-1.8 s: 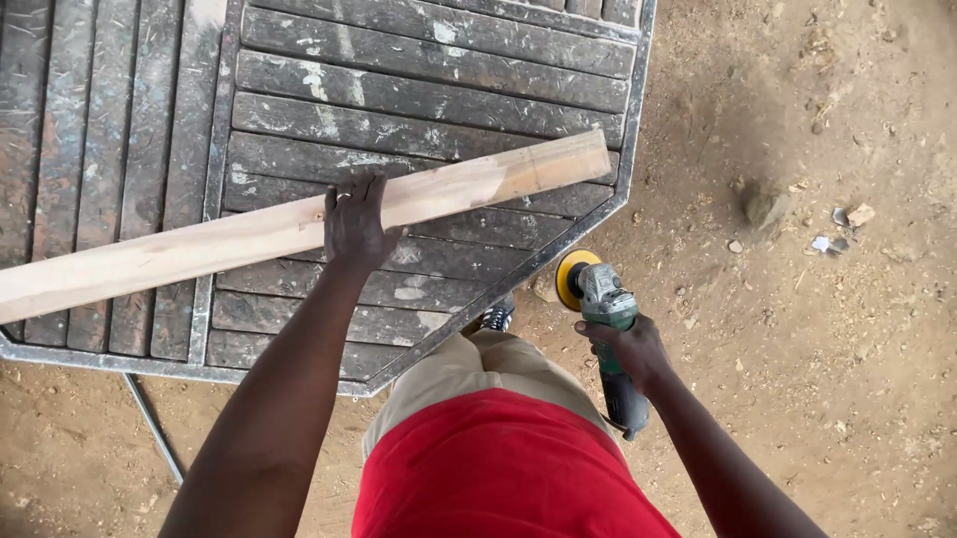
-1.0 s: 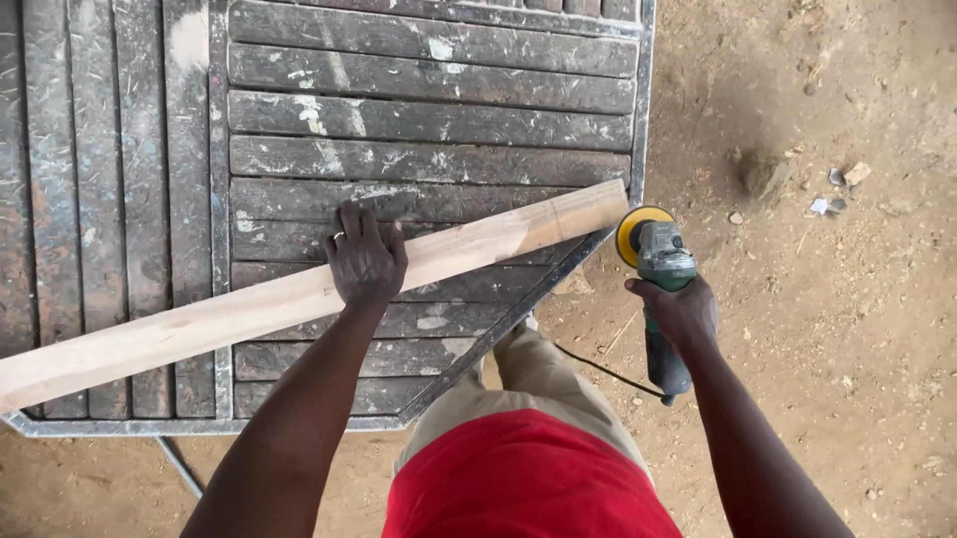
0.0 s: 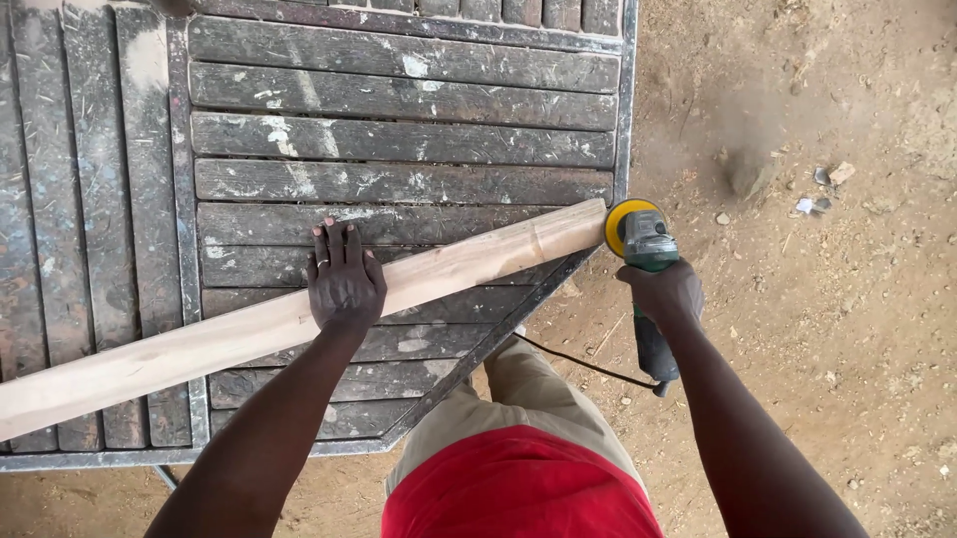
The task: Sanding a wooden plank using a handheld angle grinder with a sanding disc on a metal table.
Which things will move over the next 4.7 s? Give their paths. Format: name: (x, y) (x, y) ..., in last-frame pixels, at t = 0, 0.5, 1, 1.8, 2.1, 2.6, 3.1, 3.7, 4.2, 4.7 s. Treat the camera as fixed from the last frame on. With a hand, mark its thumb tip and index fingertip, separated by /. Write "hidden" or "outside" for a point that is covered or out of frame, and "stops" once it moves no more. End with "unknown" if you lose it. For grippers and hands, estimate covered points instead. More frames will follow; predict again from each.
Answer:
green angle grinder with yellow sanding disc: (650, 284) (554, 276) (592, 297) (607, 312) (519, 339) (620, 287) (627, 286) (649, 299) (670, 323) (630, 296)
right hand: (616, 278)/(652, 270) (524, 291)/(557, 265) (566, 312)/(600, 292) (581, 326)/(614, 307) (496, 357)/(523, 327) (591, 298)/(625, 281) (591, 294)/(625, 275) (614, 294)/(639, 291) (640, 314)/(658, 318) (593, 302)/(618, 295)

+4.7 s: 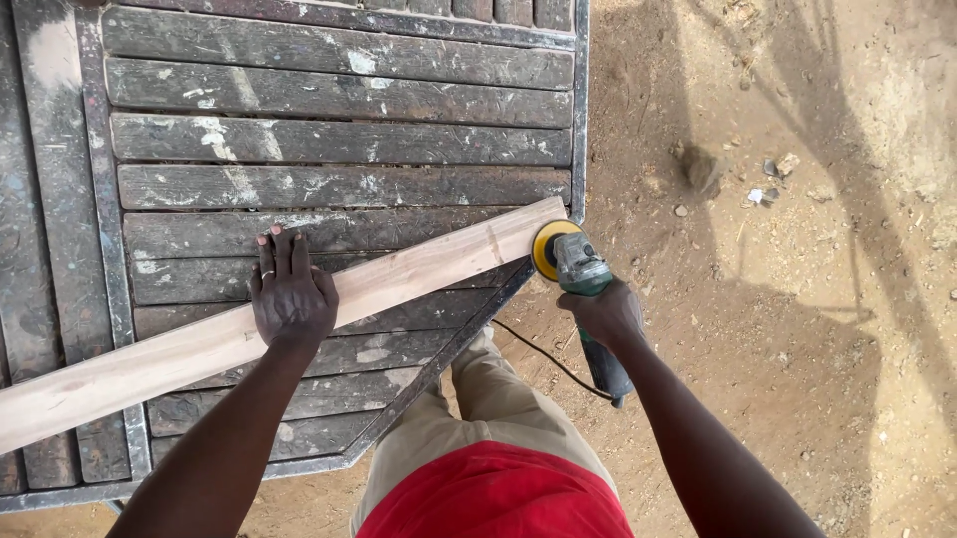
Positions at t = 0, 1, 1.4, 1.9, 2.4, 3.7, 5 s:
green angle grinder with yellow sanding disc: (591, 296) (593, 286) (559, 271) (553, 275) (608, 259) (564, 283) (560, 250)
right hand: (554, 304)/(579, 296) (552, 293)/(580, 288) (522, 284)/(557, 262) (518, 287)/(551, 266) (570, 263)/(605, 247) (534, 297)/(567, 271) (530, 267)/(563, 236)

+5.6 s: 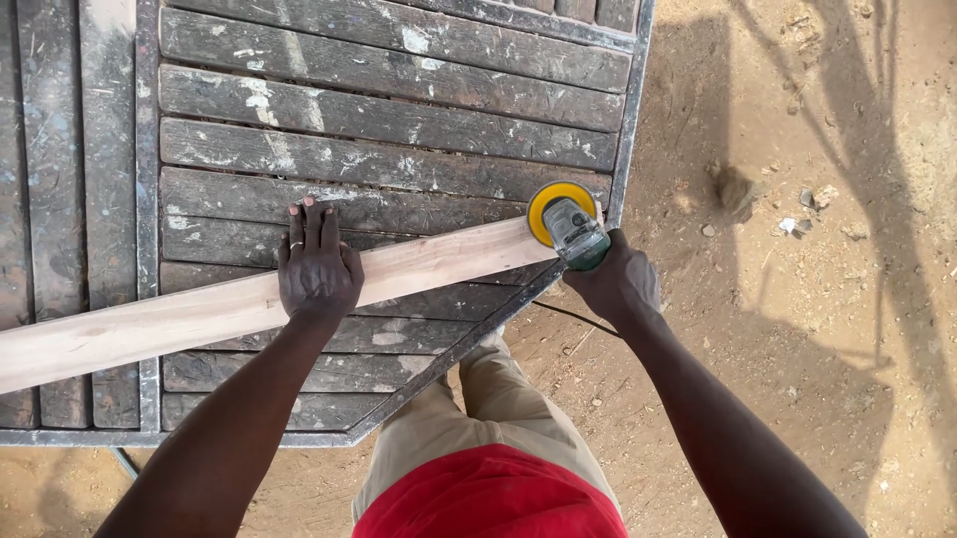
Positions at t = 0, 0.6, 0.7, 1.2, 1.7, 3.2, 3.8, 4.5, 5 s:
green angle grinder with yellow sanding disc: (595, 260) (614, 279) (621, 284) (585, 276) (552, 276) (490, 319) (540, 314) (632, 305) (579, 325)
right hand: (565, 274)/(601, 252) (577, 283)/(614, 274) (583, 284)/(619, 273) (548, 288)/(586, 268) (518, 292)/(554, 266) (455, 338)/(494, 303) (510, 327)/(547, 308) (594, 303)/(630, 293) (547, 329)/(577, 314)

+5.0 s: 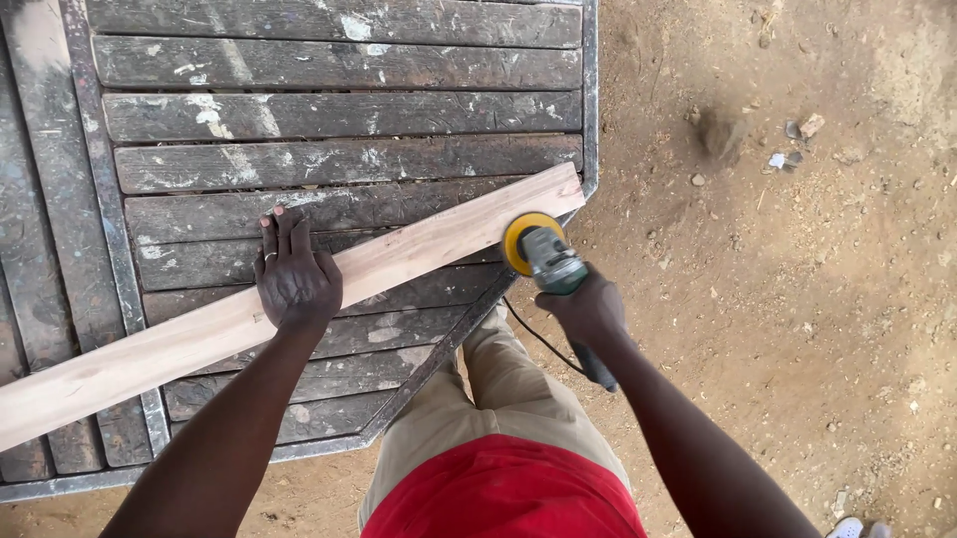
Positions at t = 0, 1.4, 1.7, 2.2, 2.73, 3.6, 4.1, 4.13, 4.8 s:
long pale wooden plank: (245, 320) (242, 319) (241, 321) (241, 323) (223, 330) (205, 354) (208, 338) (207, 338) (218, 331)
green angle grinder with yellow sanding disc: (568, 291) (598, 260) (513, 285) (620, 262) (457, 308) (534, 299) (527, 288) (537, 285) (477, 307)
left hand: (317, 255)/(305, 227) (316, 256)/(304, 227) (315, 255)/(304, 229) (316, 256)/(305, 232) (307, 259)/(310, 230) (336, 281)/(309, 248) (323, 264)/(322, 241) (325, 265)/(323, 243) (327, 268)/(329, 248)
right hand: (536, 301)/(566, 282) (556, 263)/(583, 257) (476, 312)/(513, 275) (584, 256)/(604, 258) (442, 334)/(467, 292) (495, 316)/(533, 291) (490, 308)/(529, 280) (499, 303)/(538, 277) (435, 339)/(481, 292)

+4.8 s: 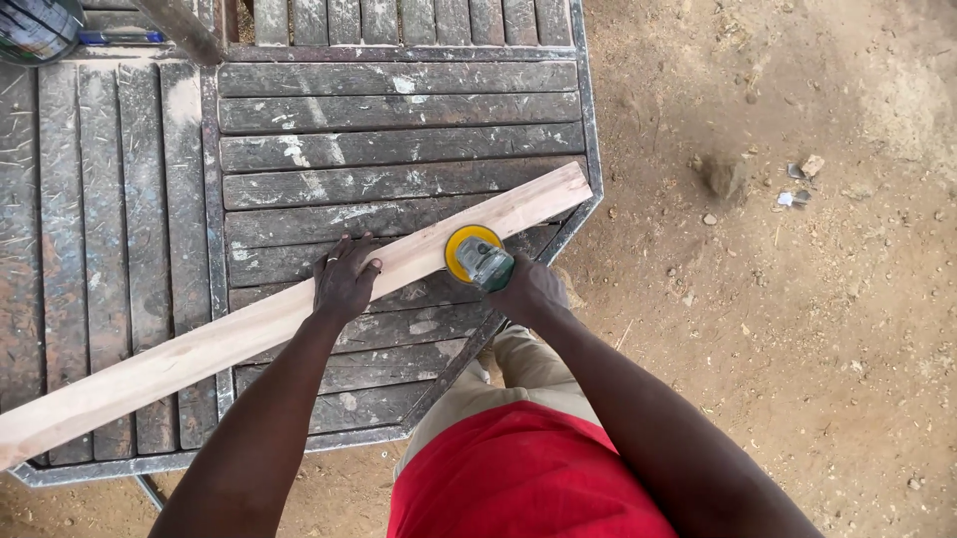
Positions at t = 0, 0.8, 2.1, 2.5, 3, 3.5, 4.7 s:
long pale wooden plank: (287, 314) (281, 312) (318, 303) (333, 299) (410, 254) (391, 261) (417, 244)
green angle grinder with yellow sanding disc: (505, 276) (681, 332) (732, 298) (749, 295) (761, 276) (737, 281) (712, 289)
left hand: (377, 261)/(378, 248) (315, 327)/(278, 277) (411, 305)/(387, 248) (420, 299)/(403, 239) (527, 237)/(497, 190) (503, 239)/(483, 191) (486, 229)/(466, 198)
right hand: (471, 301)/(508, 268) (648, 325)/(673, 327) (699, 309)/(716, 294) (726, 304)/(732, 287) (734, 282)/(740, 276) (707, 288)/(716, 284) (678, 293)/(695, 276)

